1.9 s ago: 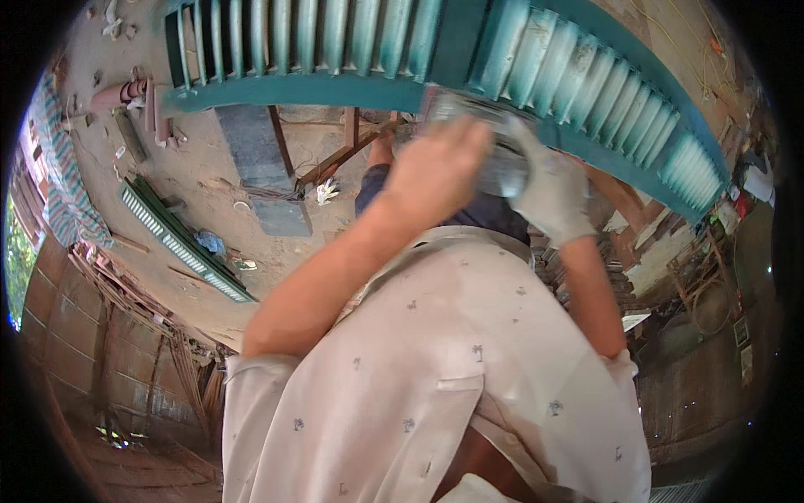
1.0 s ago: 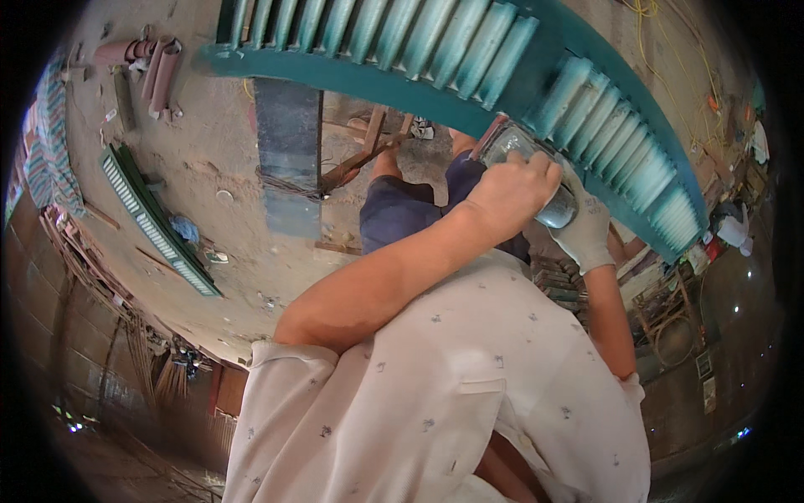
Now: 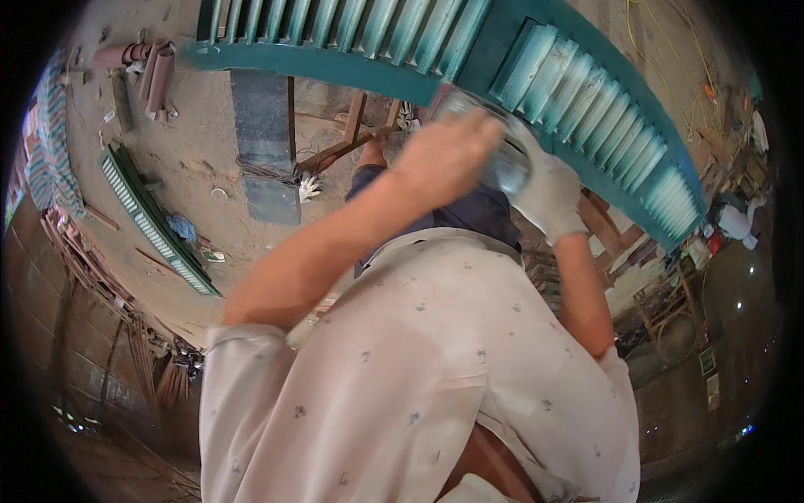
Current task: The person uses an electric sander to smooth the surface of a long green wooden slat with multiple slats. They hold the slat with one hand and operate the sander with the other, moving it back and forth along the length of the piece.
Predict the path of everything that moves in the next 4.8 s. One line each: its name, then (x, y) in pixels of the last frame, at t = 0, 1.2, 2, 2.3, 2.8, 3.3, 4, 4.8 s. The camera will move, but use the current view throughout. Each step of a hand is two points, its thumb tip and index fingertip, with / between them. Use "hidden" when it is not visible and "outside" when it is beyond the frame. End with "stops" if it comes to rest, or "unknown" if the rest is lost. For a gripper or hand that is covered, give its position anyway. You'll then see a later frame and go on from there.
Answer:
grey electric sander: (487, 141) (395, 104) (310, 93) (277, 82) (540, 154) (601, 195) (535, 167) (488, 143)
left hand: (463, 169)/(486, 130) (391, 250)/(394, 252) (411, 237)/(414, 239) (414, 242)/(418, 241) (395, 210)/(397, 211) (465, 159)/(469, 124) (542, 146)/(527, 124) (509, 122)/(496, 117)
right hand: (507, 175)/(514, 121) (407, 126)/(419, 65) (318, 114)/(313, 55) (278, 90)/(277, 42) (544, 186)/(572, 146) (605, 222)/(626, 193) (531, 182)/(548, 137) (477, 168)/(504, 126)

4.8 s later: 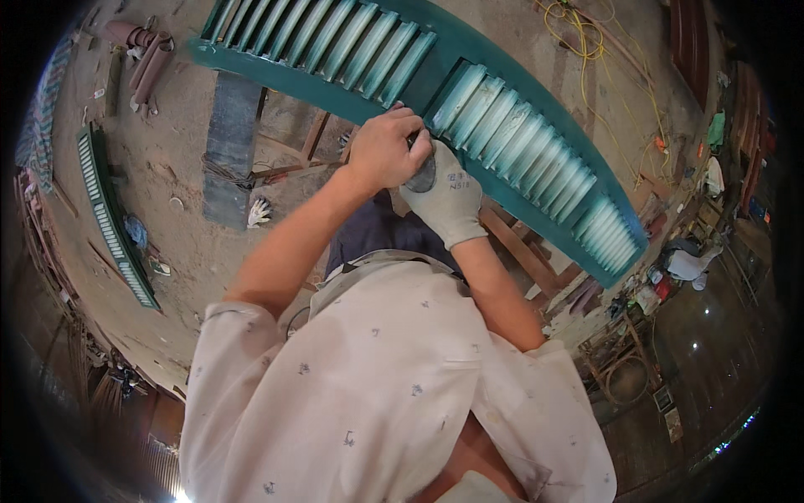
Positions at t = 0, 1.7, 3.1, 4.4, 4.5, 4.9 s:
grey electric sander: (416, 161) (423, 170) (415, 153) (446, 192) (437, 186) (370, 140)
left hand: (432, 141)/(424, 139) (438, 166)/(429, 167) (425, 133)/(424, 138) (323, 153)/(309, 118) (344, 167)/(330, 135) (375, 137)/(371, 128)
right hand: (406, 185)/(432, 149) (411, 213)/(437, 168) (400, 194)/(432, 146) (455, 236)/(471, 186) (447, 232)/(462, 180) (376, 188)/(387, 131)

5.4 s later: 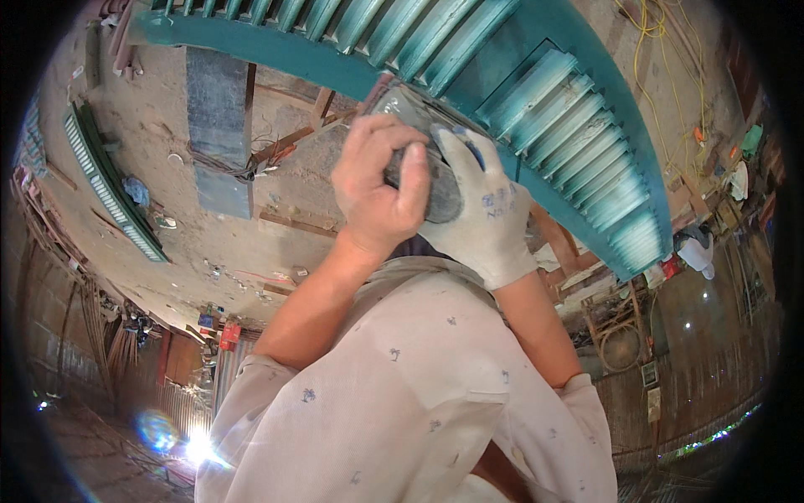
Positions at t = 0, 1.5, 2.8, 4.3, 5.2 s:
grey electric sander: (415, 145) (442, 154) (503, 233) (490, 188) (521, 205)
left hand: (414, 146)/(415, 137) (218, 54)/(195, 9) (457, 247)/(476, 222) (456, 210)/(502, 177) (503, 221)/(535, 206)
right hand: (414, 204)/(438, 128) (444, 210)/(480, 149) (495, 268)/(534, 228) (505, 210)/(513, 176) (523, 236)/(543, 194)

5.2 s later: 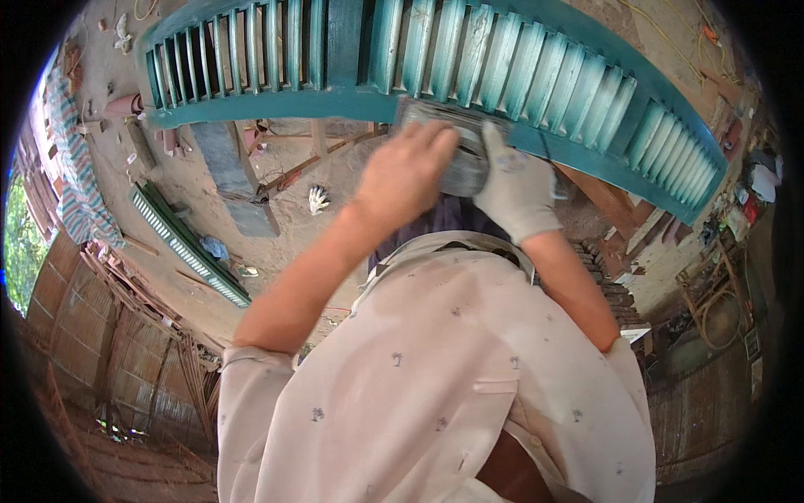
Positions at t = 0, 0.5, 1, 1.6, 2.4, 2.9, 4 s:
grey electric sander: (455, 145) (436, 142) (391, 130) (526, 158) (444, 143) (508, 154) (576, 180)
left hand: (430, 165)/(452, 135) (418, 163)/(435, 134) (362, 158)/(377, 117) (504, 178)/(517, 160) (412, 168)/(429, 125) (491, 177)/(507, 157) (567, 202)/(579, 187)
right hand: (488, 180)/(491, 128) (474, 175)/(478, 119) (420, 168)/(428, 114) (558, 191)/(564, 171) (480, 176)/(488, 163) (547, 191)/(553, 172) (596, 217)/(602, 197)

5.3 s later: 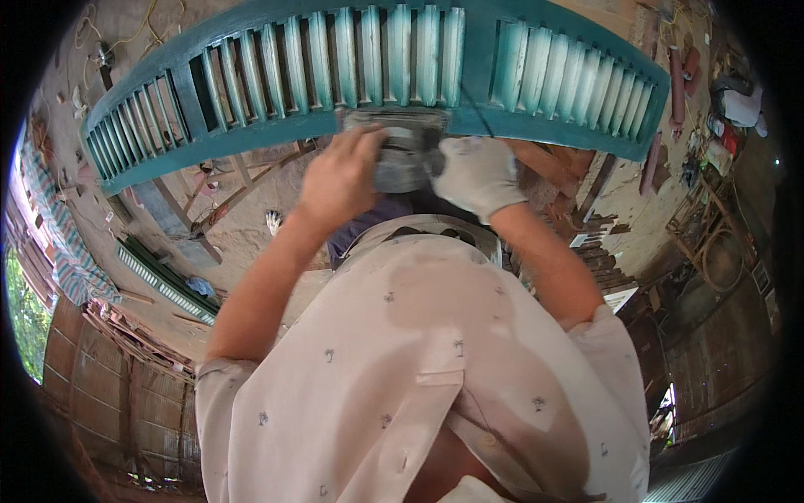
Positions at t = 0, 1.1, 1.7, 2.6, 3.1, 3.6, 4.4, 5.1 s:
grey electric sander: (397, 148) (379, 143) (233, 161) (534, 152) (425, 147) (485, 148) (548, 167) (588, 162)
left hand: (380, 177)/(384, 131) (366, 169)/(370, 137) (228, 193)/(218, 152) (531, 173)/(540, 155) (411, 178)/(423, 131) (473, 175)/(487, 138) (540, 197)/(555, 157) (480, 157)/(495, 120)
right hand: (444, 170)/(450, 161) (412, 168)/(403, 118) (257, 179)/(252, 142) (556, 183)/(552, 132) (463, 171)/(446, 121) (513, 175)/(503, 122) (567, 193)/(570, 149) (586, 200)/(599, 186)

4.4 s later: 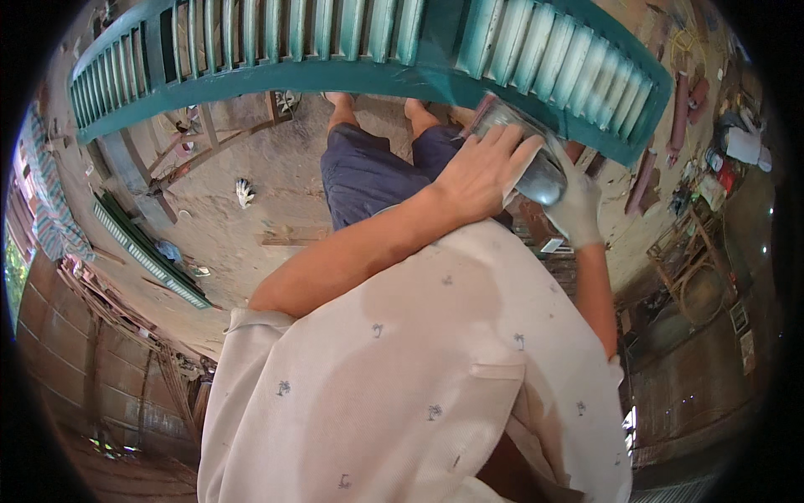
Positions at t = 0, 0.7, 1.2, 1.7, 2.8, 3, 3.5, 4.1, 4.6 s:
grey electric sander: (521, 151) (571, 157) (461, 131) (413, 109) (478, 123) (411, 109) (448, 117) (418, 121) (399, 112)
left hand: (506, 182)/(528, 137) (445, 133)/(467, 94) (406, 166)/(403, 94) (401, 147)/(409, 95) (473, 155)/(484, 124) (405, 147)/(411, 94) (439, 159)/(447, 105) (406, 157)/(416, 103) (389, 153)/(395, 95)
right hand: (541, 186)/(550, 136) (563, 198)/(580, 186) (500, 164)/(493, 109) (451, 139)/(438, 85) (507, 162)/(504, 103) (452, 140)/(438, 86) (481, 151)/(468, 90) (454, 154)/(441, 96) (433, 145)/(421, 86)

